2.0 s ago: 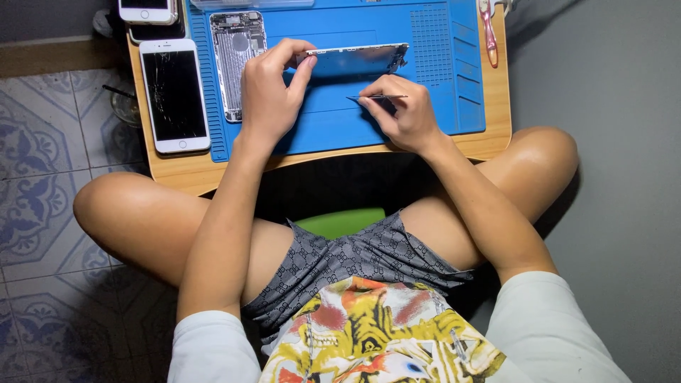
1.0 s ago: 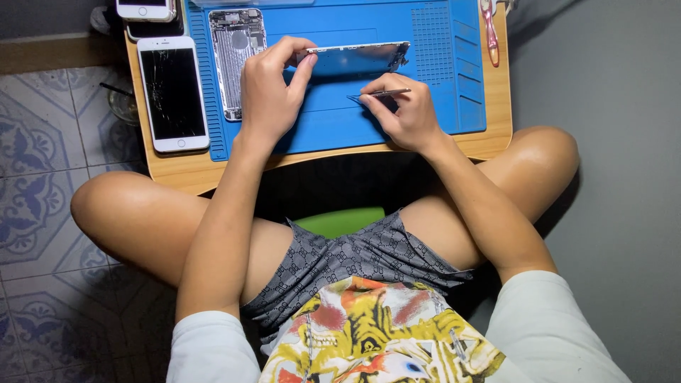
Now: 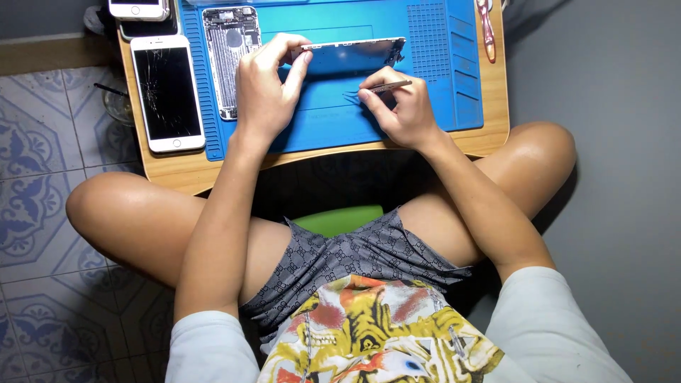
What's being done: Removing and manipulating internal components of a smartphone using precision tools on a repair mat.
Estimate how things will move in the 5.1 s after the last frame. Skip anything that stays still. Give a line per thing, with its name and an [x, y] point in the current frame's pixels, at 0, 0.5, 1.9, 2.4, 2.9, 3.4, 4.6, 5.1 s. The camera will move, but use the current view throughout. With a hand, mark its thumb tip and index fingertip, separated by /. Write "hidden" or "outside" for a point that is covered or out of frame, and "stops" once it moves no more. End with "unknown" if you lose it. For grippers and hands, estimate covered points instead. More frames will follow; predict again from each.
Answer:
left hand: [307, 54]/[308, 47] [306, 54]/[308, 46] [308, 57]/[309, 47] [296, 63]/[308, 39] stops

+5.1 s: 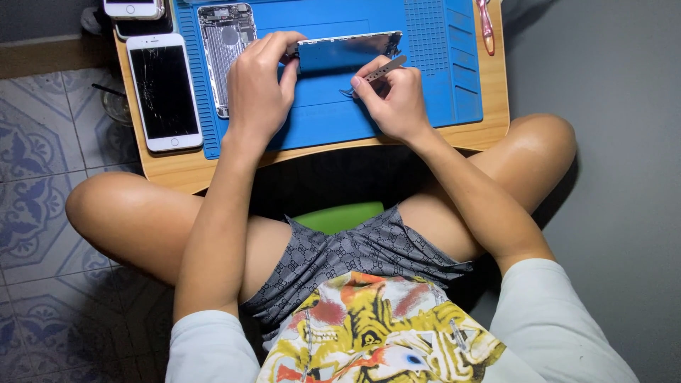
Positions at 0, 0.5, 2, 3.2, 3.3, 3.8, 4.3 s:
phone screen assembly: [346, 51] [345, 52] [340, 45] [359, 41] [359, 42] [359, 41] [333, 44]
curved metal tweezers: [375, 74] [375, 77] [359, 19] [352, 23] stops
left hand: [292, 63]/[302, 41] [292, 63]/[300, 40] [306, 53]/[308, 43] [307, 52]/[310, 47] [308, 53]/[310, 46] [309, 52]/[312, 45] [249, 45]/[250, 21]
right hand: [355, 81]/[355, 84] [356, 81]/[355, 84] [345, 23]/[342, 23] [327, 35]/[327, 33] [326, 37]/[326, 35] [327, 35]/[327, 34] [328, 31]/[330, 31]

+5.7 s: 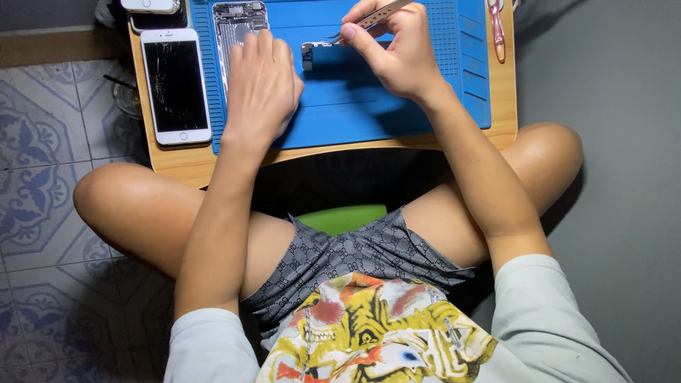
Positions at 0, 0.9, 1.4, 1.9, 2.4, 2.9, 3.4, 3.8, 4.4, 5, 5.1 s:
phone screen assembly: [352, 45] [352, 45] [357, 50] [361, 52] [359, 52] [360, 54] [353, 58] [341, 53] [359, 54] stops
curved metal tweezers: [370, 19] [365, 15] [404, 11] [434, 8] [458, 5] [448, 24] stops
small blue screwdriver: hidden hidden hidden hidden hidden hidden hidden hidden [383, 13] outside outside
left hand: [289, 60]/[283, 61] [311, 29]/[312, 31] [324, 36]/[325, 39] [328, 38]/[328, 41] [328, 38]/[326, 41] [329, 38]/[326, 42] [329, 49]/[326, 49] [328, 49]/[325, 48] [331, 50]/[330, 46] [331, 51]/[319, 35] [331, 53]/[310, 23]
right hand: [342, 28]/[341, 25] [343, 24]/[341, 19] [394, 2]/[398, 7] [454, 5]/outside [457, 10]/outside [449, 27]/[450, 11] outside outside [387, 14]/[388, 5] [367, 0]/outside outside

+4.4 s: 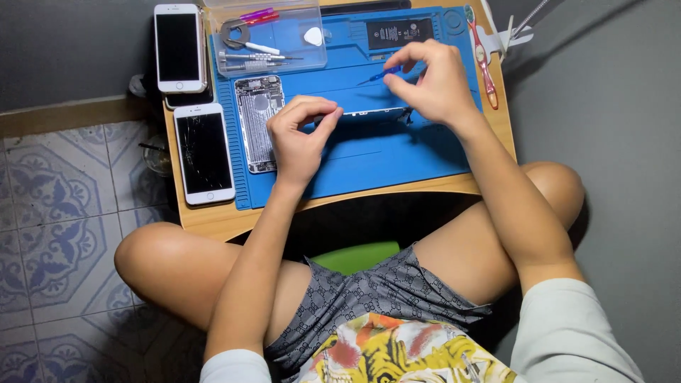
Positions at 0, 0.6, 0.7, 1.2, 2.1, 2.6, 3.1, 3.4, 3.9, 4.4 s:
phone screen assembly: [364, 114] [366, 113] [366, 113] [364, 117] [364, 117] [365, 118] [360, 109] [350, 108] [358, 108] [360, 107]
small blue screwdriver: [383, 74] [372, 64] [378, 64] [365, 91] [366, 93] [368, 91] [357, 84] [343, 85] [337, 86] [335, 87]
left hand: [338, 112]/[337, 108] [338, 112]/[326, 100] [337, 114]/[319, 91] [337, 115]/[305, 74] [337, 115]/[320, 88] [345, 121]/[322, 84] [329, 116]/[329, 105] stops
right hand: [387, 75]/[387, 67] [369, 68]/[367, 62] [375, 65]/[374, 60] [364, 92]/[363, 86] [363, 95]/[364, 90] [364, 91]/[365, 87] [348, 83]/[351, 73] [333, 86]/[334, 71] [328, 89]/[329, 78] [321, 91]/[322, 82]

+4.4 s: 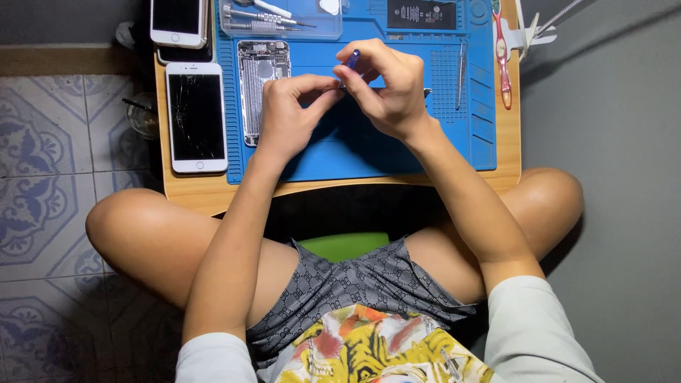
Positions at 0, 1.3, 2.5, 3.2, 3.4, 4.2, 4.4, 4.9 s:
phone screen assembly: [372, 89] [357, 88] [356, 84] [360, 83] [360, 86] [374, 90] stops
small blue screwdriver: [351, 65] [346, 68] [342, 57] [341, 63] [342, 69] [403, 49] [420, 59] [452, 79]
left hand: [339, 93]/[339, 81] [339, 91]/[338, 79] [337, 89]/[336, 79] [335, 91]/[338, 76] [335, 91]/[339, 75] [328, 92]/[341, 69] [325, 91]/[339, 63] [323, 90]/[337, 64]
right hand: [336, 68]/[339, 58] [337, 62]/[339, 51] [335, 62]/[333, 48] [335, 68]/[334, 51] [330, 75]/[331, 63] [397, 41]/[401, 35] [441, 37]/[438, 30] [419, 84]/[423, 62]

